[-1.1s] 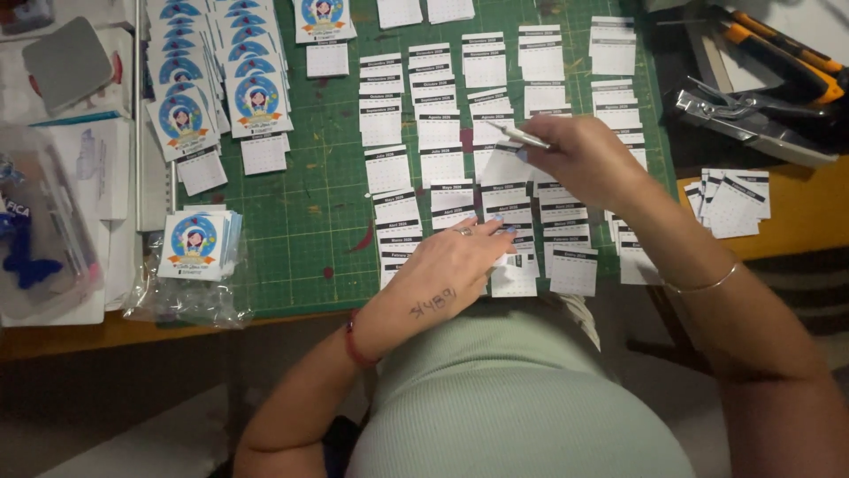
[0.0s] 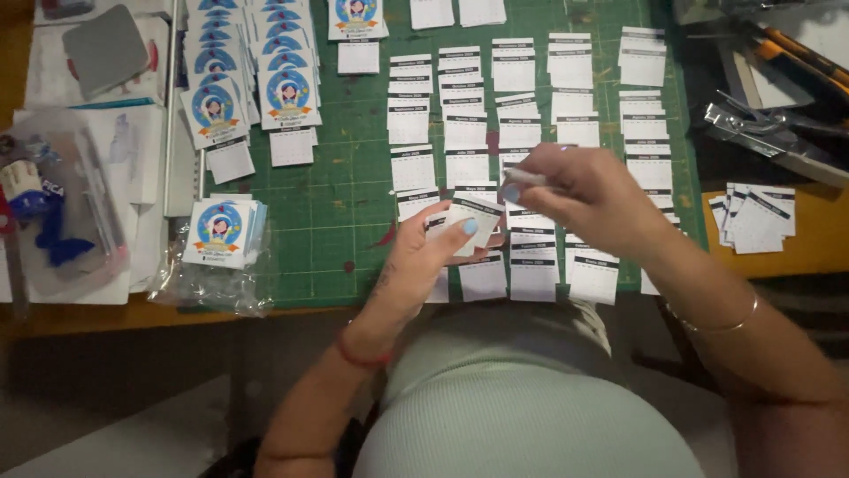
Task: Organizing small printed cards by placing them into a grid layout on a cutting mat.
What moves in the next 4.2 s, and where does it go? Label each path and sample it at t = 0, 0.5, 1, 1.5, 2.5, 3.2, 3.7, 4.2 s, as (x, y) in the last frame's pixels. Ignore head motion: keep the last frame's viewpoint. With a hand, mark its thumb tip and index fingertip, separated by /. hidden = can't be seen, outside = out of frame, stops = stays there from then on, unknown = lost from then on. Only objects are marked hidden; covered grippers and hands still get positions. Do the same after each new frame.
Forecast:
silver craft knife: (525, 177) (492, 191) (493, 199) (558, 203) (766, 211) (823, 187) (816, 187) (844, 185)
small stack of calendar cards: (448, 231) (439, 233) (443, 252) (464, 245) (519, 259) (554, 252) (566, 255) (571, 254)
single white calendar card: (476, 218) (471, 219) (474, 226) (525, 234) (694, 222) (762, 209) (760, 211) (771, 208)
left hand: (469, 228)/(465, 210) (465, 228)/(457, 197) (461, 253)/(464, 206) (472, 248)/(488, 211) (547, 246)/(559, 225) (580, 247)/(592, 231) (590, 251)/(603, 235) (596, 250)/(609, 234)
right hand: (520, 191)/(509, 192) (497, 202)/(487, 202) (500, 206)/(485, 202) (549, 223)/(539, 215) (740, 221)/(738, 212) (792, 214)/(785, 185) (795, 208)/(789, 184) (824, 199)/(813, 169)

